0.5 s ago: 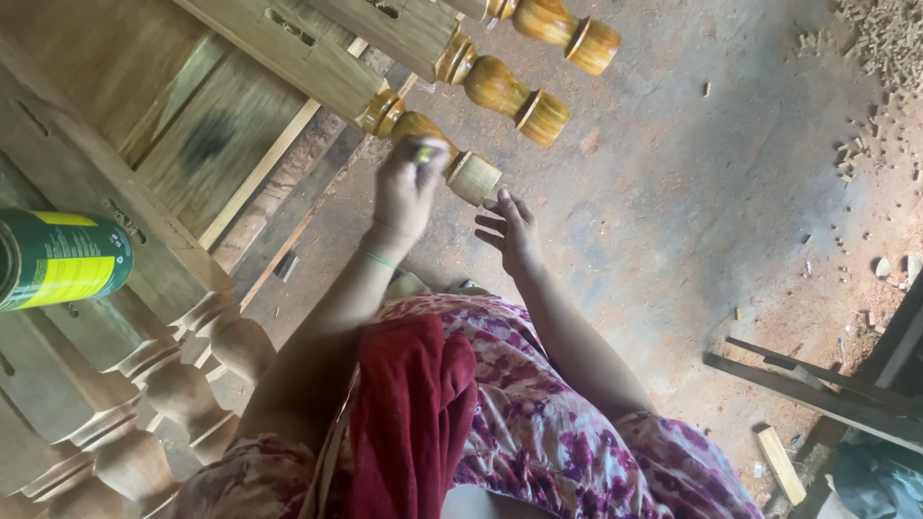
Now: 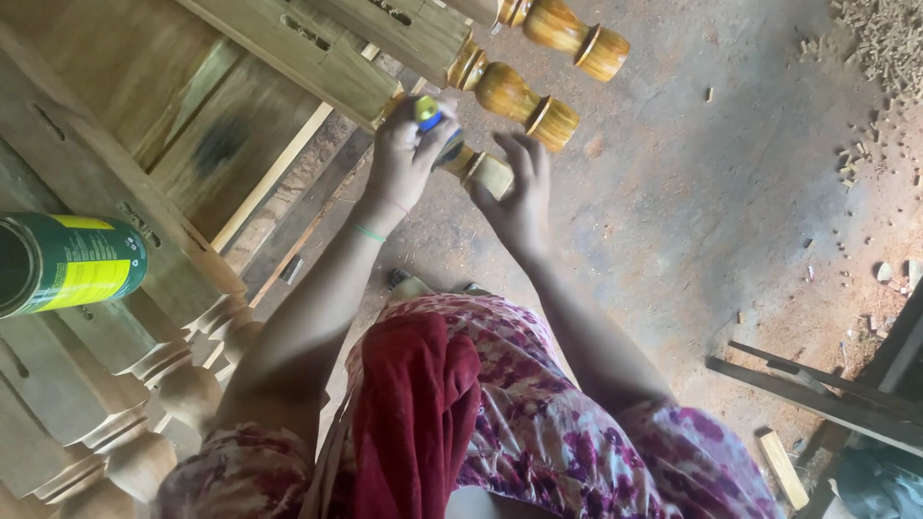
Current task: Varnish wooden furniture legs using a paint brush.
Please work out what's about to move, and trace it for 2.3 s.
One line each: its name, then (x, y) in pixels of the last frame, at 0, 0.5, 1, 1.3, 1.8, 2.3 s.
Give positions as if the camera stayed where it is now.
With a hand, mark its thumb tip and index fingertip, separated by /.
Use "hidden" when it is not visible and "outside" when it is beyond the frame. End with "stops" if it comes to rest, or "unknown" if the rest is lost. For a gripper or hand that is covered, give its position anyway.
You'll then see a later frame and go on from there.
paint brush with blue and yellow handle: (436, 127) (476, 100) (516, 112) (500, 121) (520, 119) (535, 109)
left hand: (455, 121)/(452, 119) (411, 119)/(417, 17) (338, 98)/(375, 55) (342, 83)/(375, 55) (329, 87)/(365, 60) (324, 94)/(357, 63)
right hand: (470, 177)/(496, 134) (462, 96)/(464, 94) (504, 106)/(509, 108) (494, 119)/(497, 115) (505, 113)/(511, 111) (518, 106)/(524, 102)

